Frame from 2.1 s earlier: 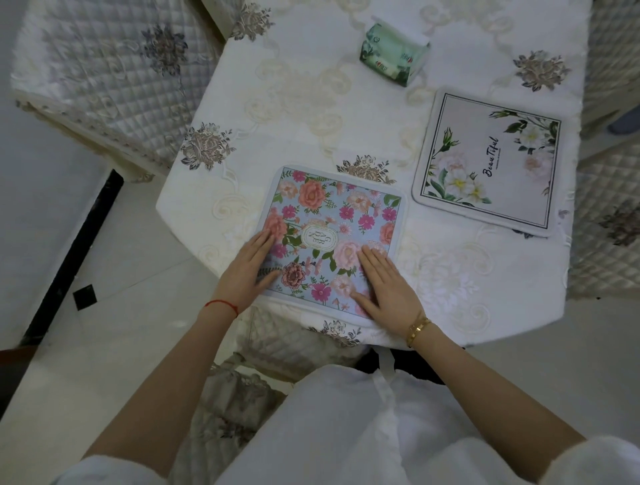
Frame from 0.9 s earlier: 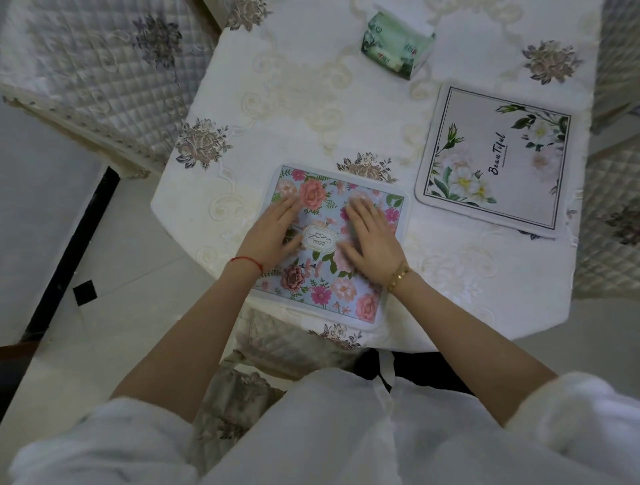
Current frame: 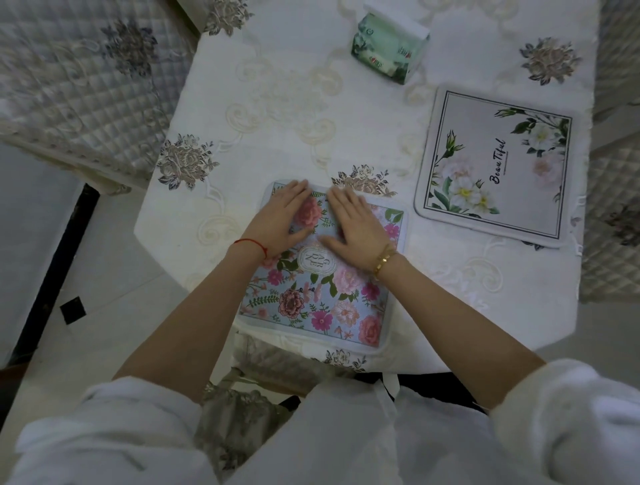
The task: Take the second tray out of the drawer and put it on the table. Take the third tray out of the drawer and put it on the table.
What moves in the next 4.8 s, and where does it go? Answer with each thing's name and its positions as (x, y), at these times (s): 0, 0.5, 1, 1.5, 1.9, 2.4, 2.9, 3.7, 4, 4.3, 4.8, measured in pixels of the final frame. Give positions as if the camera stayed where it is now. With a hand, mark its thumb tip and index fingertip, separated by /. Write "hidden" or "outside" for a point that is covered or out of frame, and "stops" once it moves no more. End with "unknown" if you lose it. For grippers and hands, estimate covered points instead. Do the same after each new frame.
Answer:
left hand: (312, 226)/(309, 186) (282, 236)/(269, 195) (291, 290)/(280, 248) (287, 319)/(269, 276) (277, 326)/(261, 284) (347, 354)/(343, 323) (548, 446)/(554, 419) outside outside outside outside
right hand: (319, 235)/(332, 191) (373, 252)/(398, 209) (334, 301)/(346, 254) (343, 337)/(352, 288) (362, 346)/(368, 300) (469, 372)/(480, 340) outside outside outside outside outside

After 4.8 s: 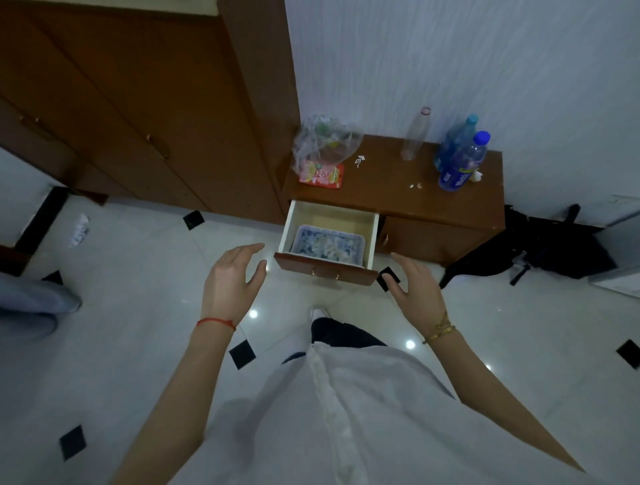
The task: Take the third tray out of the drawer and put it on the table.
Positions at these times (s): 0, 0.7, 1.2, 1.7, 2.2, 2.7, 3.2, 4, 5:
blue lily-patterned square tray mat: (328, 247) (328, 247) (328, 247) (325, 246) (328, 248) (327, 257) (328, 246) (364, 204) (638, 483)
left hand: (260, 264)/(259, 248) (290, 209)/(289, 202) (298, 244)/(297, 239) (295, 249)/(292, 244) (291, 250)/(288, 246) (294, 265)/(288, 255) (293, 258)/(290, 240) (303, 212)/(309, 183) (558, 384)/(608, 376)
right hand: (387, 276)/(393, 257) (359, 228)/(366, 225) (357, 255)/(361, 257) (356, 263)/(360, 258) (355, 271)/(350, 254) (361, 277)/(364, 261) (363, 270)/(369, 251) (393, 252)/(415, 232) outside

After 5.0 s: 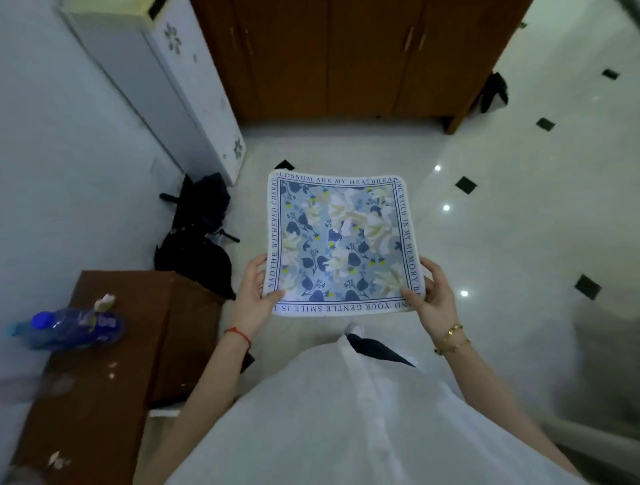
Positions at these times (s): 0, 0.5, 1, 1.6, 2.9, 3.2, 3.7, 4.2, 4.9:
blue lily-patterned square tray mat: (340, 243) (450, 164) (545, 102) outside outside outside outside outside outside
left hand: (283, 296)/(270, 260) (389, 188)/(396, 154) (483, 104)/(500, 74) outside outside outside outside outside outside
right hand: (402, 290)/(414, 261) (493, 217)/(515, 195) (569, 152)/(595, 141) outside outside outside outside outside outside

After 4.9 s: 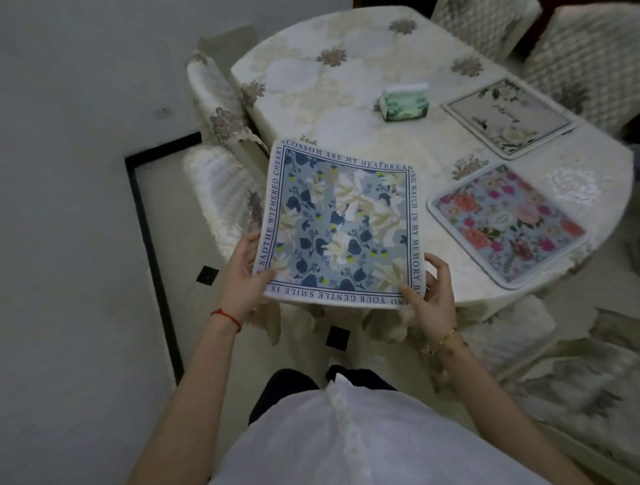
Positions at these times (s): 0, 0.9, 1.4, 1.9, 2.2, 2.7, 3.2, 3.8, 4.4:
blue lily-patterned square tray mat: (340, 225) (366, 164) (365, 174) stops
left hand: (274, 272)/(267, 234) (312, 150)/(325, 130) (316, 153)/(329, 137) (315, 149)/(325, 137) (354, 132)/(366, 126) (378, 145)/(392, 132) (354, 152)/(370, 137) (326, 157)/(342, 140) (315, 166)/(330, 145)
right hand: (401, 286)/(419, 258) (363, 206)/(386, 201) (354, 212)/(376, 208) (366, 213)/(385, 212) (384, 173)/(404, 170) (386, 159)/(409, 154) (370, 172)/(395, 167) (354, 190)/(382, 188) (346, 206)/(373, 202)

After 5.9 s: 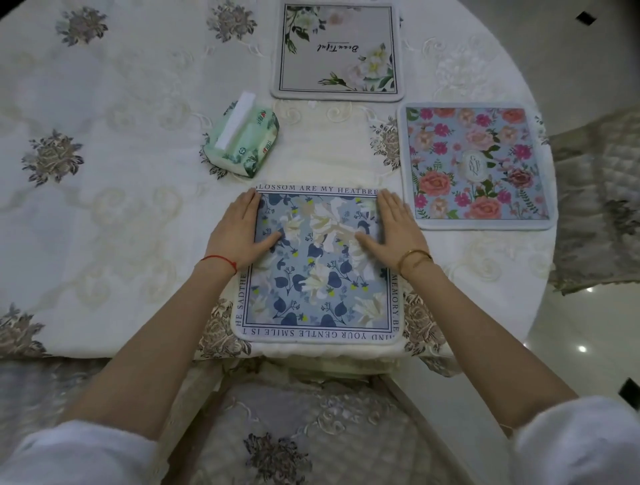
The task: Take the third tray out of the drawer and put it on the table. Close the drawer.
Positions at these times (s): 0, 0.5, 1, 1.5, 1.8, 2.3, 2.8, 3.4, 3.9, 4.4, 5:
left hand: (279, 232)/(255, 191) (295, 313)/(273, 268) (296, 334)/(281, 294) (477, 417)/(470, 382) outside outside outside outside outside outside outside
right hand: (358, 231)/(381, 193) (327, 307)/(342, 263) (416, 341)/(424, 303) outside outside outside outside outside outside outside outside

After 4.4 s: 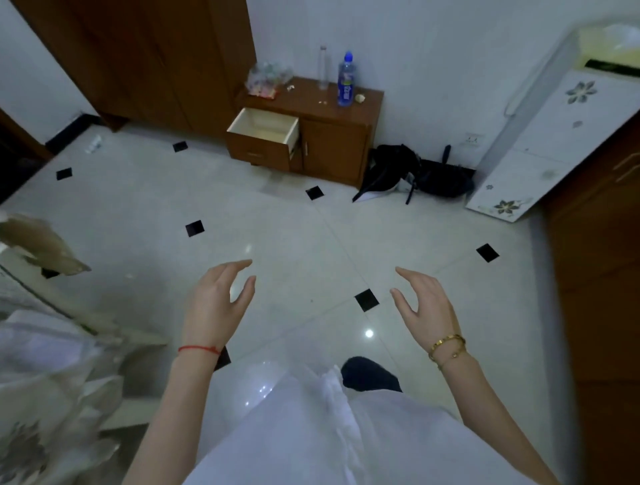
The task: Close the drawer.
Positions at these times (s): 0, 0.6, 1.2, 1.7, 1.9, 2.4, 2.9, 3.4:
left hand: (249, 281)/(247, 266) (230, 130)/(228, 122) (199, 57)/(198, 53) (192, 24)/(194, 21) (198, 24)/(200, 22) (217, 72)/(219, 71) (236, 132)/(238, 129) (243, 127)/(243, 124)
right hand: (395, 292)/(398, 271) (332, 134)/(334, 125) (277, 69)/(280, 66) (255, 47)/(260, 44) (259, 46)/(263, 42) (268, 92)/(272, 88) (272, 141)/(276, 138) (278, 135)/(282, 131)

